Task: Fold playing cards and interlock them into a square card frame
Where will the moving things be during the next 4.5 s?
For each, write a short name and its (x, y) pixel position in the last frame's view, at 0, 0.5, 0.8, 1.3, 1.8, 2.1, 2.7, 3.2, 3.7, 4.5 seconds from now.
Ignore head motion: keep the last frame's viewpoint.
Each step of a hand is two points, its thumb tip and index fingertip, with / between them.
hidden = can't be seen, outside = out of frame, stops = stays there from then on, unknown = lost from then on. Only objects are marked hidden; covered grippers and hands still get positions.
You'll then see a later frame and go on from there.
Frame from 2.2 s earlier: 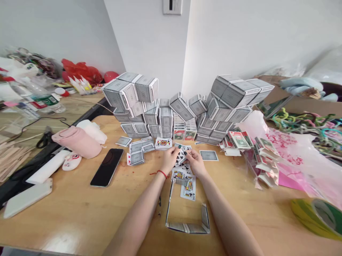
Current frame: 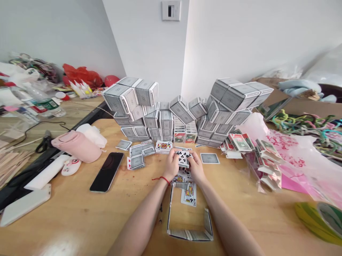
right hand: (188, 157)/(187, 154) (186, 158)/(186, 158) (189, 157)/(187, 157) (186, 157)/(186, 159) (185, 157)/(185, 158) (185, 158)/(185, 159) (184, 159)/(183, 160) (184, 158)/(183, 160) (184, 160)/(181, 161) (192, 158)/(187, 157)

